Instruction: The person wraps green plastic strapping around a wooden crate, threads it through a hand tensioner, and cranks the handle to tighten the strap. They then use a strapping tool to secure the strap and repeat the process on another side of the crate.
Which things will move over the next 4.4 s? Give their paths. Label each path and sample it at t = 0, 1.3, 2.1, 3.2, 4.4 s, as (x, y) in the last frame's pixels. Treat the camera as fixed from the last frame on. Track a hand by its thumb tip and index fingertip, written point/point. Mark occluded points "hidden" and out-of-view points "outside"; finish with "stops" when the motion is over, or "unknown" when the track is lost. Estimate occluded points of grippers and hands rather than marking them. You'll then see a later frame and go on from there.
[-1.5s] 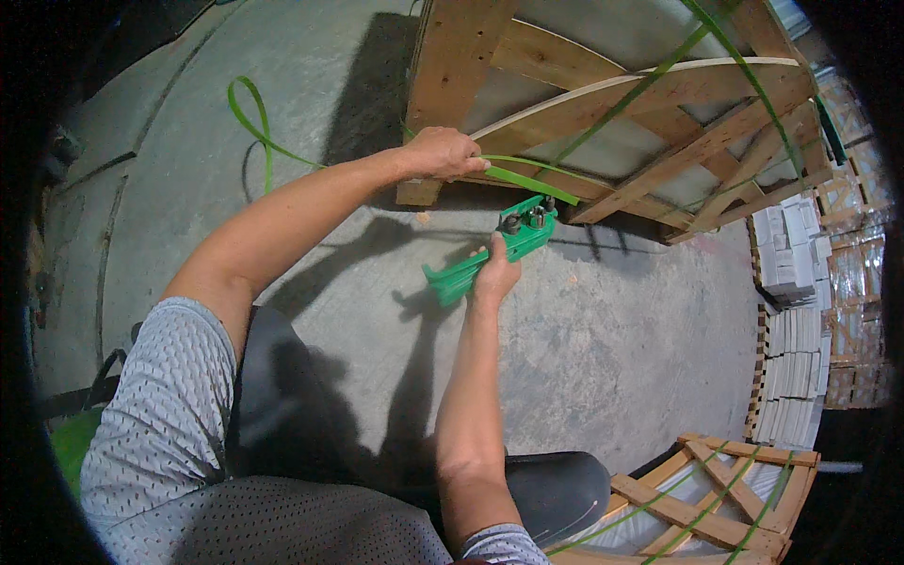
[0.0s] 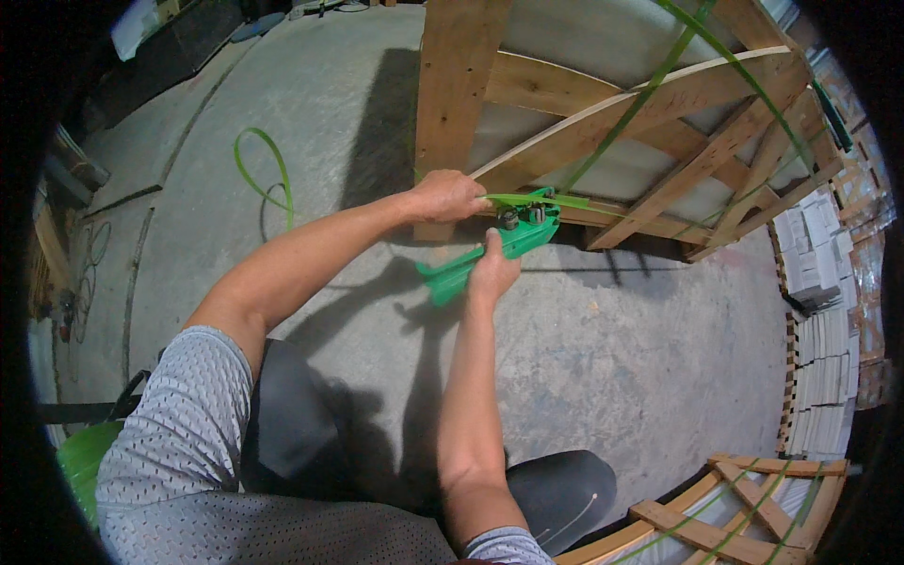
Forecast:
green strap tensioner: (517, 230) (475, 222) (450, 213) (450, 211) (460, 213)
green plastic strap: (506, 199) (494, 275) (413, 244) (428, 226) (348, 215)
left hand: (486, 203)/(468, 205) (471, 282)/(466, 275) (394, 246)/(386, 246) (409, 227)/(396, 230) (440, 214)/(422, 217)
right hand: (494, 233)/(496, 233) (458, 235)/(450, 228) (440, 219)/(435, 219) (461, 219)/(448, 236) (447, 217)/(445, 231)

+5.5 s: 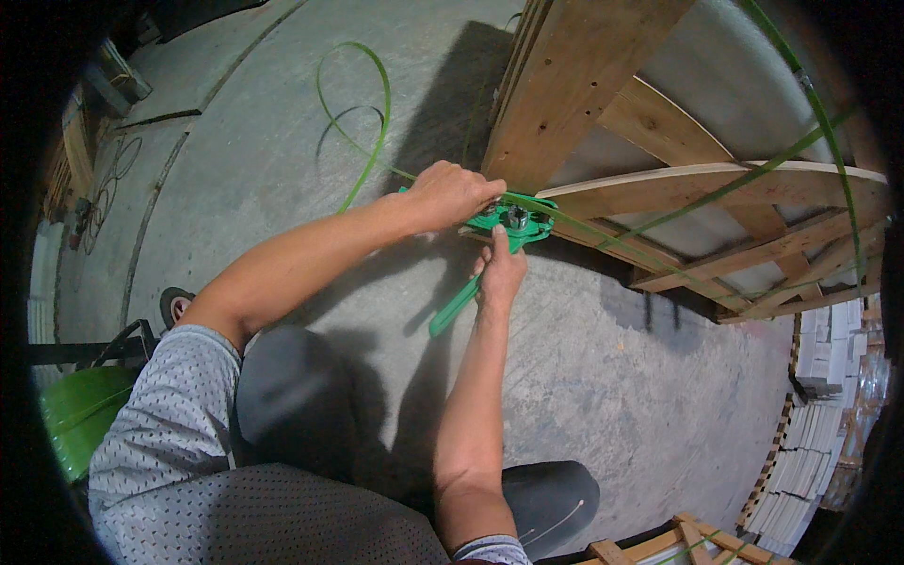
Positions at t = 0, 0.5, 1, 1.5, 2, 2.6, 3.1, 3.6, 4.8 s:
green strap tensioner: (510, 223) (514, 224) (516, 223) (506, 218) (499, 213) (499, 213) (501, 207) (502, 209) (509, 212)
green plastic strap: (517, 199) (517, 203) (400, 213) (482, 223) (376, 169) (374, 158) stops
left hand: (490, 203)/(489, 194) (497, 207)/(488, 200) (495, 215)/(488, 211) (463, 232)/(462, 223) (451, 221)/(450, 214) (456, 226)/(445, 215) (451, 217)/(446, 207) (461, 233)/(445, 217) (464, 221)/(448, 208)
right hand: (500, 229)/(495, 239) (503, 227)/(499, 242) (502, 229)/(496, 241) (514, 231)/(507, 248) (508, 219)/(497, 236) (521, 212)/(506, 231) (534, 208)/(521, 220) (526, 209)/(512, 220) (470, 267)/(467, 273)

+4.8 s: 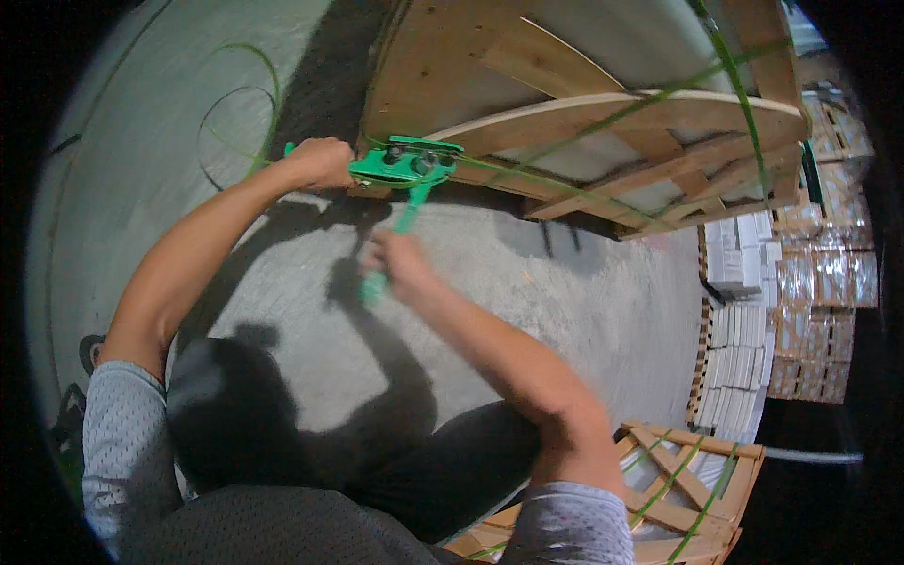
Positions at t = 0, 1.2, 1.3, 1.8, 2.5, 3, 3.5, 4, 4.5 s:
left hand: (356, 182)/(338, 173) (351, 187)/(334, 178) (350, 188)/(334, 178) (338, 194)/(323, 177) (331, 189)/(323, 169) (335, 190)/(321, 172) (334, 190)/(324, 169) (335, 191)/(332, 169) (341, 193)/(338, 166)
right hand: (371, 227)/(369, 233) (332, 226)/(333, 245) (334, 231)/(334, 250) (424, 276)/(441, 285) (412, 272)/(425, 283) (350, 244)/(358, 263) (316, 215)/(323, 237) (384, 257)/(368, 265) (492, 169)/(472, 179)

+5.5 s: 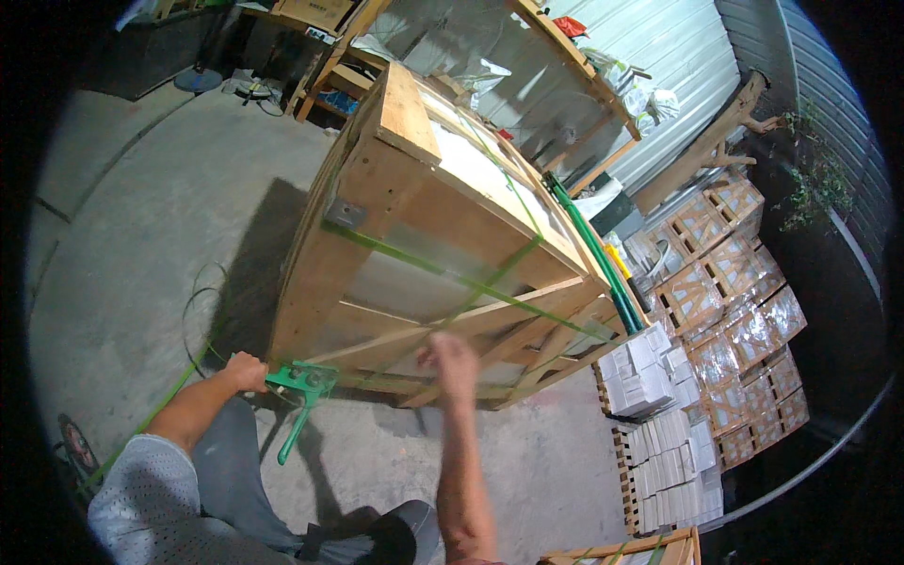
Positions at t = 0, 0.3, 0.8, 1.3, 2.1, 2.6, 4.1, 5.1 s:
green plastic strap: (192, 367) (192, 367) (192, 367) (192, 367) (192, 367) (192, 367) (369, 422) (368, 415)
small metal strap seal: hidden hidden hidden hidden (415, 355) (384, 378) (370, 378) (368, 372)
left hand: (263, 391)/(256, 378) (265, 393)/(257, 380) (269, 396)/(262, 385) (266, 395)/(261, 390) (265, 389)/(261, 376) (273, 416)/(282, 382) (355, 384)/(349, 380) (347, 377)/(353, 374)
right hand: (437, 338)/(430, 347) (576, 220)/(568, 221) (532, 196)/(533, 191) (526, 194)/(526, 196) (431, 350)/(418, 350) (394, 374)/(387, 376) (377, 377)/(371, 381) (376, 371)/(374, 373)

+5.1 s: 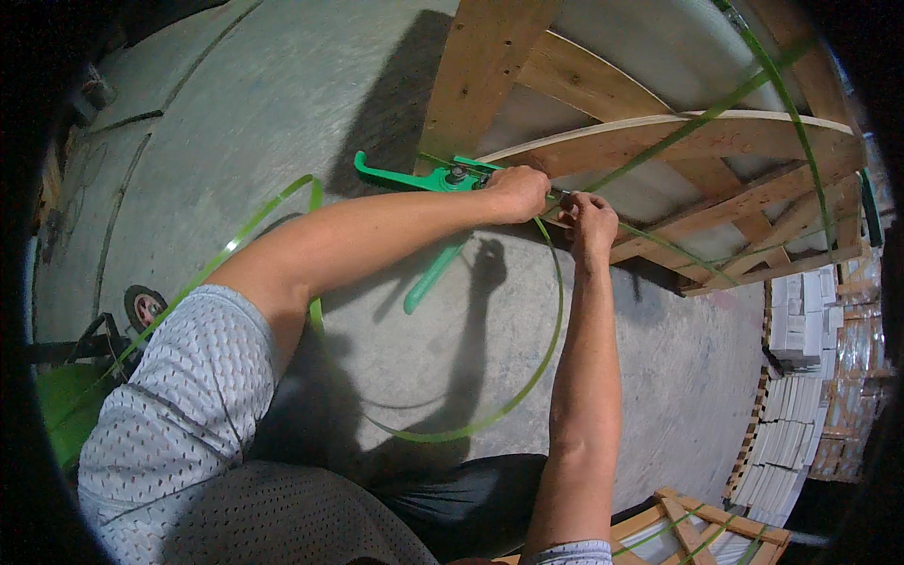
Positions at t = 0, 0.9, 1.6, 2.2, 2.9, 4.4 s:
green plastic strap: (555, 257) (553, 257) (547, 256) (536, 270) (482, 303) (482, 303)
small metal strap seal: (564, 195) (559, 194) (550, 193) (542, 191) stops
long-handled green strap crimper: (870, 209) (870, 209) (870, 209) (870, 209) (870, 209) (855, 227)
left hand: (534, 197)/(540, 196) (537, 199)/(534, 198) (535, 202)/(531, 204) (525, 207)/(517, 202) (579, 154)/(578, 148) unknown
right hand: (577, 194)/(571, 198) (563, 196)/(564, 199) (555, 189)/(547, 196) (544, 189)/(532, 194) (611, 200)/(602, 215) (810, 283)/(802, 308)

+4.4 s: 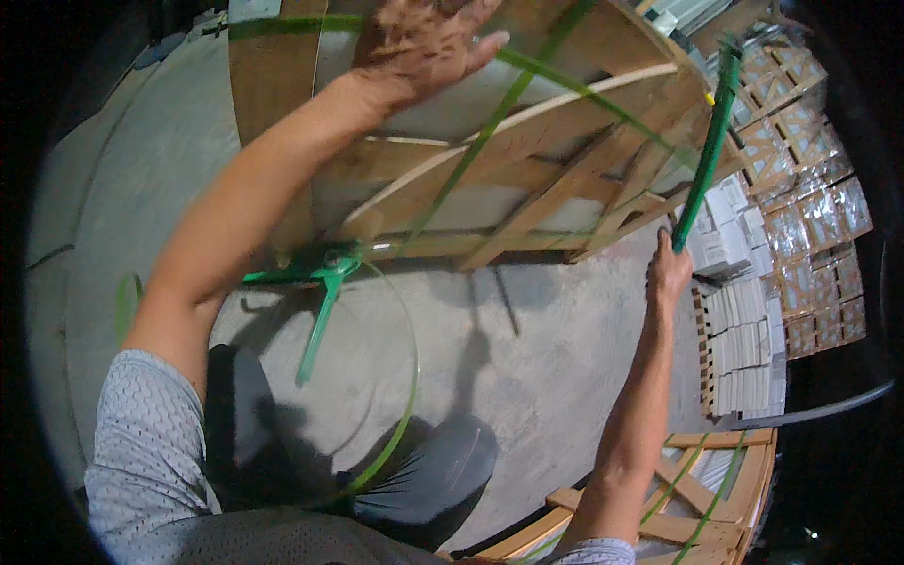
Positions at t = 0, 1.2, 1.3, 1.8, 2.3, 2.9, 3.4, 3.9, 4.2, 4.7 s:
long-handled green strap crimper: (709, 155) (475, 293) (460, 298) (440, 305) (410, 283) (398, 268) (396, 265) (361, 273) (391, 265) (358, 277)
left hand: (496, 35)/outside (457, 363)/(452, 377) (452, 368)/(447, 381) (427, 377)/(419, 385) (427, 364)/(420, 373) (427, 355)/(419, 352) (427, 345)/(424, 355) (440, 387)/(432, 400) (327, 282)/(321, 291) (339, 302)/(341, 321)
right hand: (668, 227)/(669, 250) (593, 457)/(608, 429) (573, 413)/(592, 397) (628, 253)/(624, 278) (565, 152)/(567, 175) (527, 123)/(521, 148) (526, 127)/(523, 151) (513, 131)/(501, 150) (702, 41)/(675, 27) (768, 289)/(733, 331)

